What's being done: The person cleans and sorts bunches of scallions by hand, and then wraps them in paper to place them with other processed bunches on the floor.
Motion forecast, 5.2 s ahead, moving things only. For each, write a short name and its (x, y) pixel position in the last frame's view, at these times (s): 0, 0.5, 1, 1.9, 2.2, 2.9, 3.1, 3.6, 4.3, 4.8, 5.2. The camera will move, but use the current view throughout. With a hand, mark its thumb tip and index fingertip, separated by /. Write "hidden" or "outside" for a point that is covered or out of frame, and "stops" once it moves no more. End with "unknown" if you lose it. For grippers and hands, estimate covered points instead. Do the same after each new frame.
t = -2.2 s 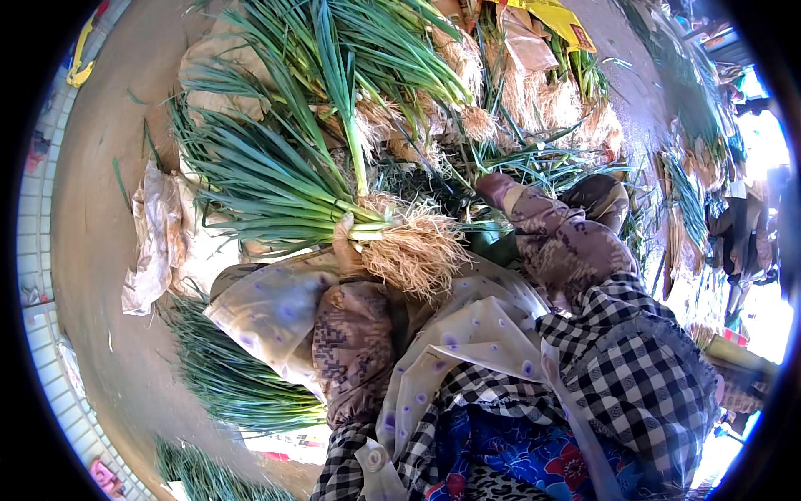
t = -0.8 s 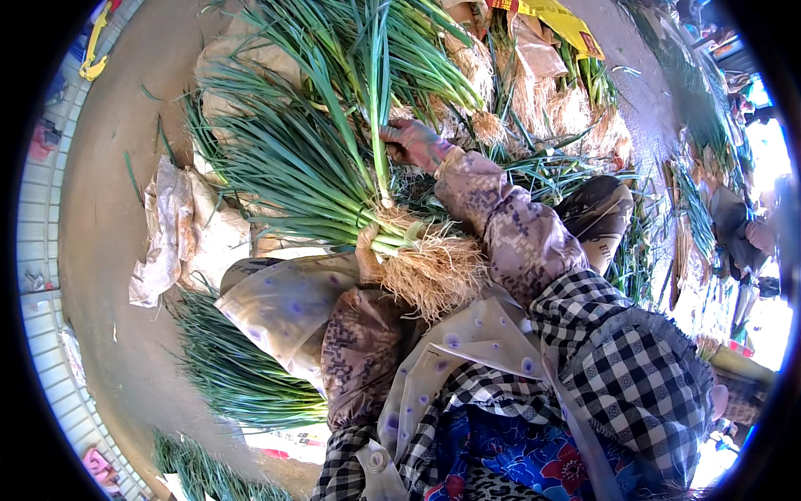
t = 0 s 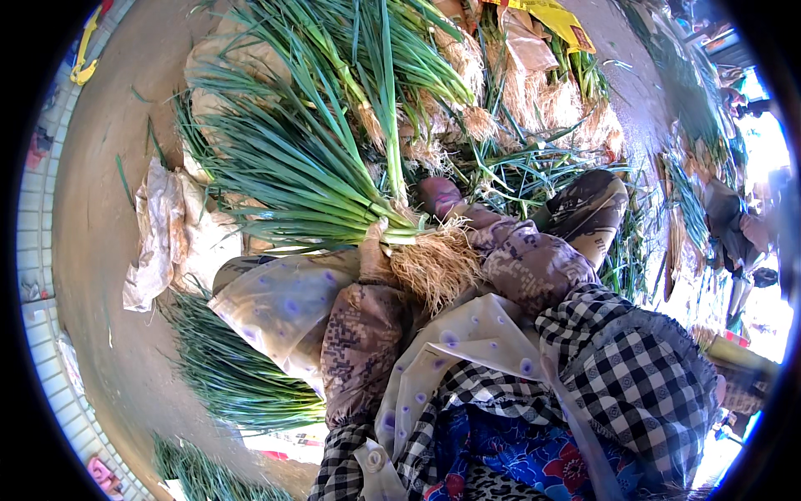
bunch of scallions: (348, 207) (327, 209) (344, 199) (336, 203) (343, 196) (356, 193) (347, 201) (353, 195) (352, 195) (339, 192) (352, 192)
left hand: (383, 219)/(389, 216) (350, 219)/(363, 209) (368, 218)/(374, 216) (378, 223)/(393, 204) (394, 215)/(398, 210) (382, 213)/(402, 189) (372, 217)/(381, 206) (370, 216)/(389, 197) (372, 214)/(393, 185) (359, 213)/(380, 196) (389, 215)/(395, 198)
right hand: (420, 197)/(425, 195) (440, 211)/(445, 206) (403, 167)/(391, 156) (418, 202)/(419, 190) (364, 164)/(373, 154) (466, 194)/(462, 186) (431, 197)/(418, 190) (416, 204)/(415, 200) (434, 206)/(428, 195) (523, 138)/(510, 140) (410, 191)/(391, 170)

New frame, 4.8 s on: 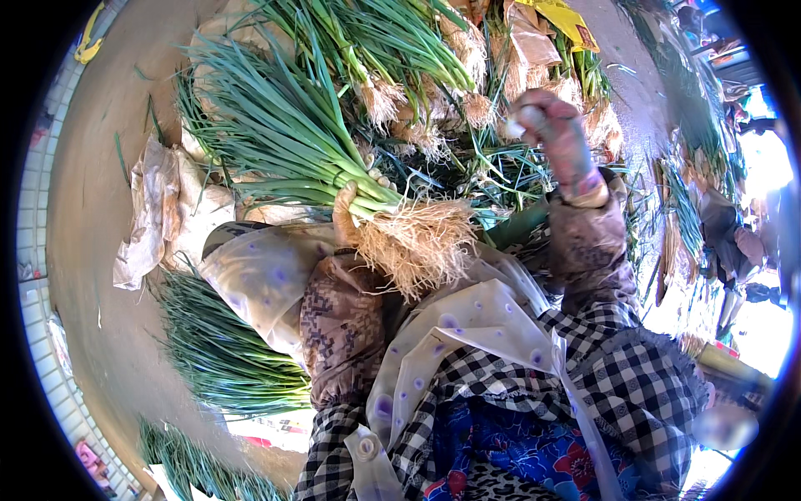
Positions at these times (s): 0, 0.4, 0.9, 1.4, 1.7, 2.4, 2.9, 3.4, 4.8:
bunch of scallions: (332, 165) (345, 167) (345, 170) (342, 142) (383, 91) (368, 76) (359, 52) (391, 77) (468, 132)
left hand: (351, 187)/(374, 171) (381, 190)/(389, 175) (382, 192)/(396, 185) (355, 146)/(382, 136) (385, 98)/(424, 80) (368, 62)/(406, 51) (355, 22)/(393, 16) (436, 142)/(427, 141) (416, 262)/(400, 239)
right hand: (523, 114)/(509, 116) (405, 166)/(386, 144) (414, 111)/(411, 109) (545, 152)/(548, 124) (502, 100)/(483, 89) (498, 100)/(474, 74) (627, 166)/(608, 158) (429, 129)/(429, 94) (494, 120)/(455, 119)

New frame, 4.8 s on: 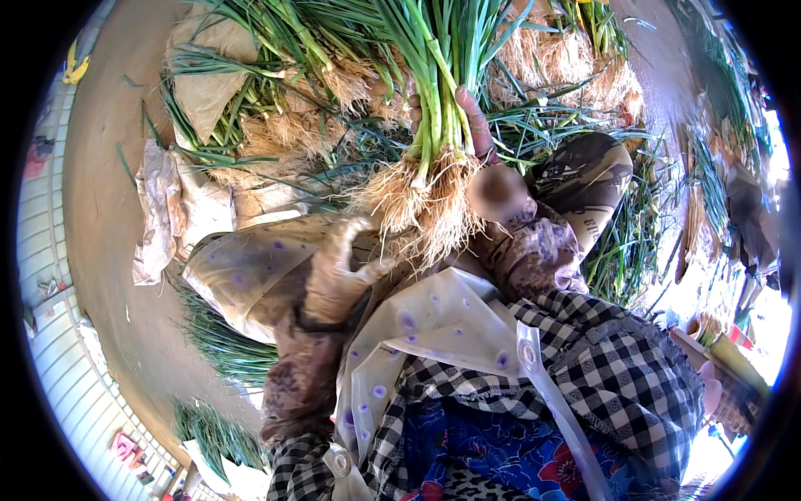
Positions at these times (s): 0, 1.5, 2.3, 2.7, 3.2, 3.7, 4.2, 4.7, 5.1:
bunch of scallions: (441, 106) (448, 103) (446, 102) (432, 86) (434, 10) (401, 82) (358, 115) (318, 142) (170, 371)
left hand: (385, 252)/(370, 228) (353, 297)/(349, 296) (120, 214)/(125, 204) unknown
right hand: (467, 90)/(426, 93) (474, 81)/(435, 82) (473, 84)/(433, 87) (441, 85)/(412, 89) (435, 79)/(404, 81) (412, 98)/(388, 112) (383, 143)/(375, 115) (343, 170)/(342, 154) (156, 409)/(128, 355)

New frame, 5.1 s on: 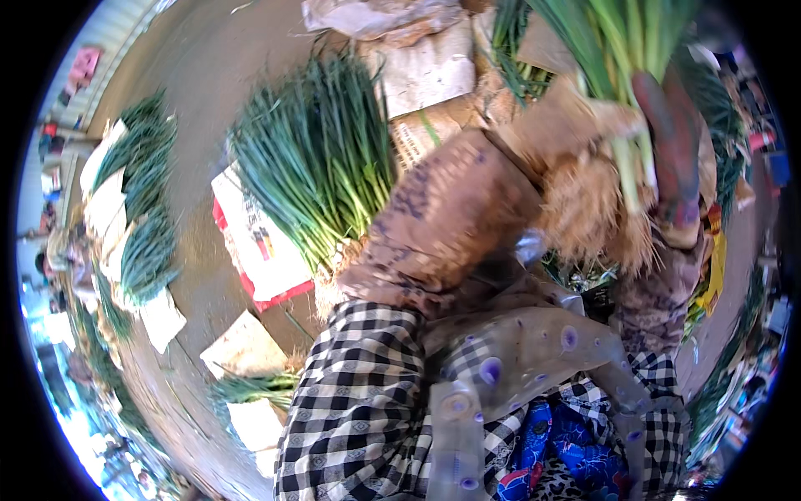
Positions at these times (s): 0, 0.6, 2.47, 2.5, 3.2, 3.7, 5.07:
bunch of scallions: (619, 88) (351, 192) (348, 201) (348, 202) (342, 207) (340, 203) hidden
large bundle of cleaned scallions: (323, 175) (323, 175) (334, 193) (334, 193) (325, 201) (326, 195) (347, 177)
left hand: (636, 124)/(632, 104) (369, 248)/(372, 250) (342, 271)/(338, 259) (342, 270)/(338, 260) (382, 340)/(382, 340) (324, 253)/(306, 245) (411, 316)/(413, 317)
right hand: (644, 73)/(633, 46) (370, 267)/(387, 257) (391, 270)/(402, 258) (392, 271)/(403, 259) (391, 270)/(403, 252) (398, 260)/(405, 244) (496, 155)/(508, 152)

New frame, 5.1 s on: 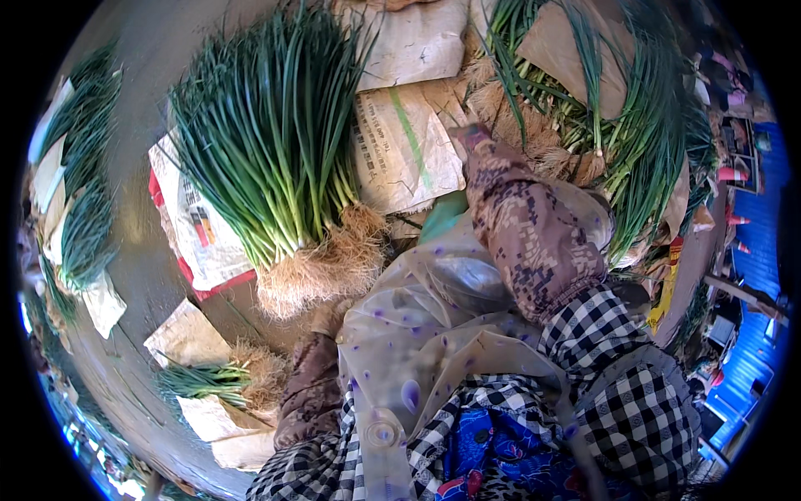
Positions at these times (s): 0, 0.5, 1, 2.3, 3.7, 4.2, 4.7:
large bundle of cleaned scallions: (285, 169) (285, 169) (255, 186) (272, 167) (225, 183) (227, 174) (215, 190)
white printed wrapping sack: (403, 144) (394, 148) (311, 148) (265, 176) (260, 243) (264, 247) (232, 265)
left hand: (348, 304)/(350, 304) (391, 270)/(395, 255) (290, 299)/(292, 292) (233, 188)/(235, 187) (258, 246)/(250, 254) (265, 250)/(256, 252) (277, 252)/(267, 243)
right hand: (445, 139)/(458, 136) (425, 161)/(441, 161) (291, 175)/(291, 172) (312, 125)/(306, 118) (201, 150)/(196, 143) (288, 145)/(284, 120) (251, 71)/(255, 80)

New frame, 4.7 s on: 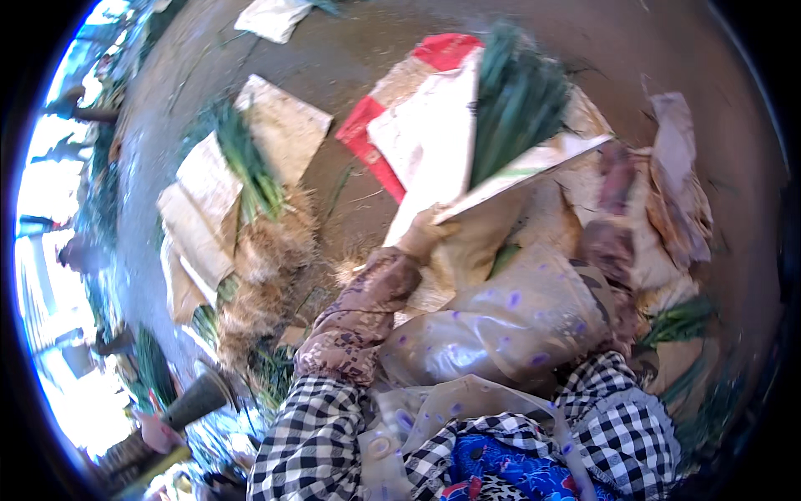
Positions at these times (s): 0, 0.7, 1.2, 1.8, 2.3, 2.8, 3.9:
large bundle of cleaned scallions: (501, 132) (451, 190) (435, 193) (445, 190) (365, 167) (407, 116) (382, 128)
white printed wrapping sack: (457, 188) (462, 174) (453, 183) (465, 173) (377, 138) (407, 99) (380, 110)
tan wrapping sack: (283, 125) (283, 125) (283, 125) (283, 125) (283, 125) (283, 125) (223, 169)
left hand: (468, 221)/(468, 204) (488, 216)/(475, 203) (486, 244)/(486, 226) (347, 262)/(341, 250) (345, 271)/(348, 254) (334, 164)/(334, 159) (244, 231)/(239, 230)
right hand: (617, 147)/(611, 153) (529, 215)/(518, 220) (456, 214)/(464, 219) (460, 200)/(466, 199) (405, 143)/(415, 136) (416, 89)/(424, 90) (402, 93)/(401, 95)

